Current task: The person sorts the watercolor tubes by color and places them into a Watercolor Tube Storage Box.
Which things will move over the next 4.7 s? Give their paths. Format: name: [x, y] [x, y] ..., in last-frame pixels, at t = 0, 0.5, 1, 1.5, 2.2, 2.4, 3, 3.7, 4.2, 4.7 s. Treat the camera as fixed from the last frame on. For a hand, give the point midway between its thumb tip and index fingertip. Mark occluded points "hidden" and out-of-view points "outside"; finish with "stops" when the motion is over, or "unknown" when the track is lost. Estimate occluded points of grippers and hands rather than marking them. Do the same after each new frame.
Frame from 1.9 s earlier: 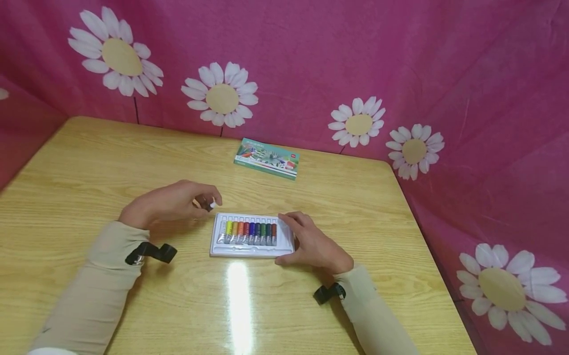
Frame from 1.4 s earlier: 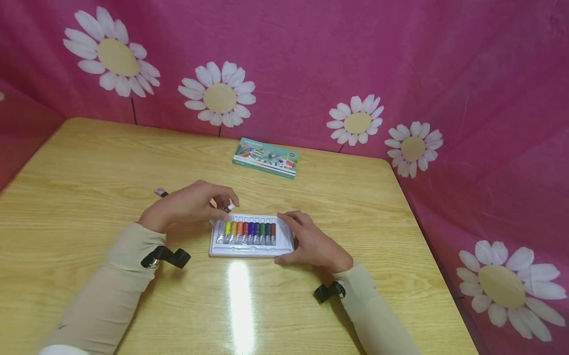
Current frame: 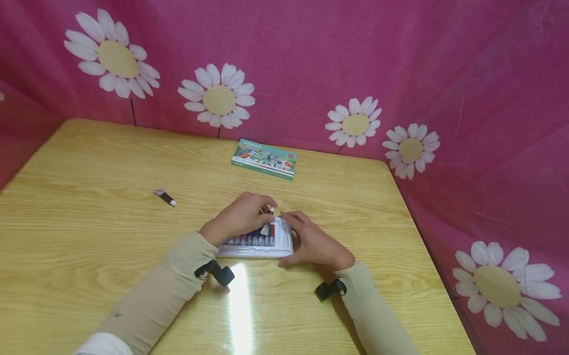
brown watercolor tube: [268, 221] [277, 226] [276, 229] stops
left hand: [280, 212] [288, 218] [284, 222] [284, 223] [284, 225] [285, 225] [284, 228] [284, 234] [284, 222] [263, 207]

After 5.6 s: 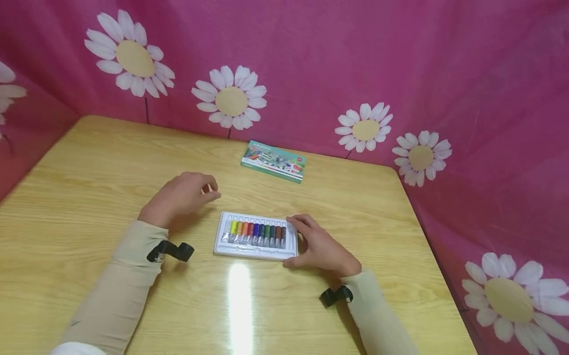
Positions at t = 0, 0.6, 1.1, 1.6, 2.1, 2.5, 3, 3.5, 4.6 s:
black watercolor tube: [176, 196] [176, 196] [176, 196] [177, 195] [184, 197] [188, 196] [189, 197] [194, 200] [261, 211]
left hand: [224, 195] [191, 188] [182, 197] [188, 195] [198, 198] [201, 196] [202, 197] [212, 197] [274, 205]

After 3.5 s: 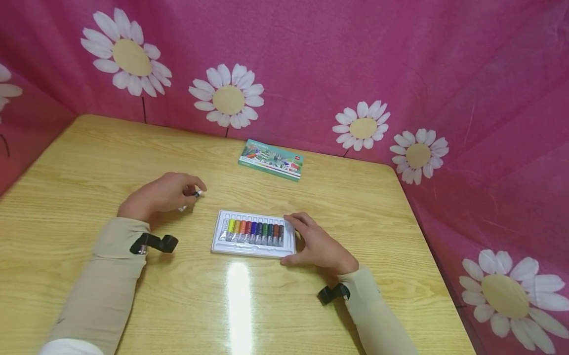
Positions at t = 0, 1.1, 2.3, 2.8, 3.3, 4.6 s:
black watercolor tube: [191, 198] [258, 210] [287, 229] [287, 228] [286, 232] [287, 235]
left hand: [210, 196] [271, 203] [295, 221] stops

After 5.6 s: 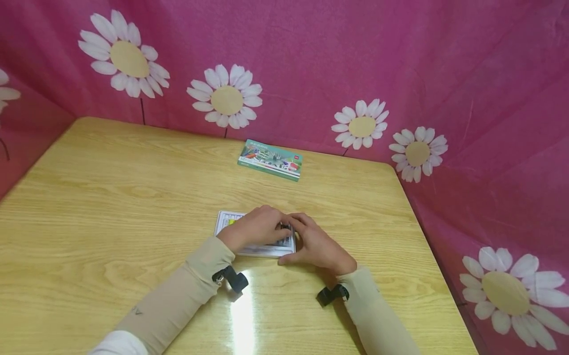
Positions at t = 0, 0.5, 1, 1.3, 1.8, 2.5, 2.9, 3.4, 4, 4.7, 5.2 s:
teal watercolor box sleeve: [270, 160] [270, 160] [270, 160] [270, 160] [270, 160] [272, 160] [269, 164] [264, 166] [262, 177] [236, 171] [211, 186]
left hand: [294, 229] [286, 216] [270, 187] [265, 171] [263, 162] [276, 171] [276, 176] [274, 175] [276, 179] [261, 175] [238, 186]

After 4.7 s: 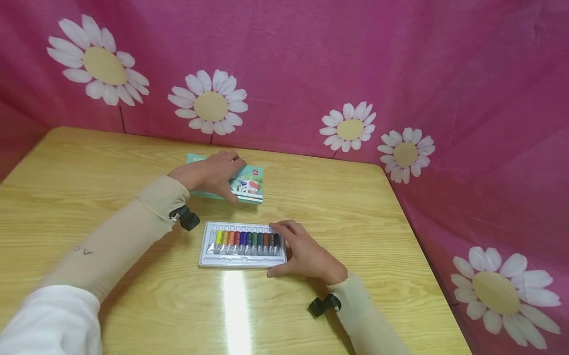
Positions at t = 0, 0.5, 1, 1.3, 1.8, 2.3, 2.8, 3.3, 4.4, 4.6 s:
teal watercolor box sleeve: [222, 179] [195, 197] [172, 214] [168, 223] [163, 225] [165, 230] [172, 233] [173, 232] [185, 233] [186, 233]
left hand: [249, 182] [225, 195] [204, 211] [201, 218] [195, 221] [197, 228] [203, 230] [204, 229] [216, 233] [217, 232]

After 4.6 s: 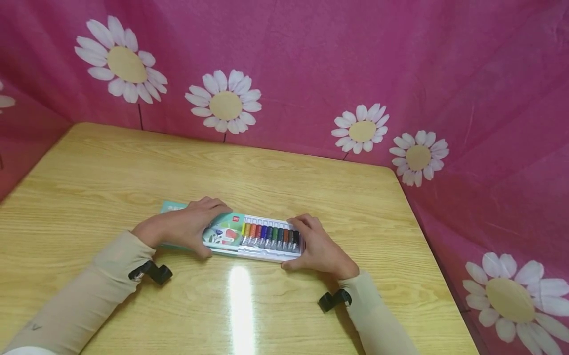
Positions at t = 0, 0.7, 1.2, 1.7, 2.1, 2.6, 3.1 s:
brown watercolor tube: [291, 238] [284, 242] [278, 243] hidden hidden hidden hidden
black watercolor tube: [296, 239] [289, 242] [283, 244] [281, 245] [281, 244] [283, 244] hidden
white tray of watercolor tubes: [263, 238] [257, 242] [270, 245] [277, 248] [280, 249] [285, 249] hidden
teal watercolor box sleeve: [200, 228] [211, 236] [223, 242] [231, 243] [233, 244] [239, 243] [244, 243]
left hand: [229, 229] [240, 236] [252, 241] [259, 243] [263, 243] [267, 242] [272, 242]
right hand: [287, 240] [281, 243] [275, 246] stops

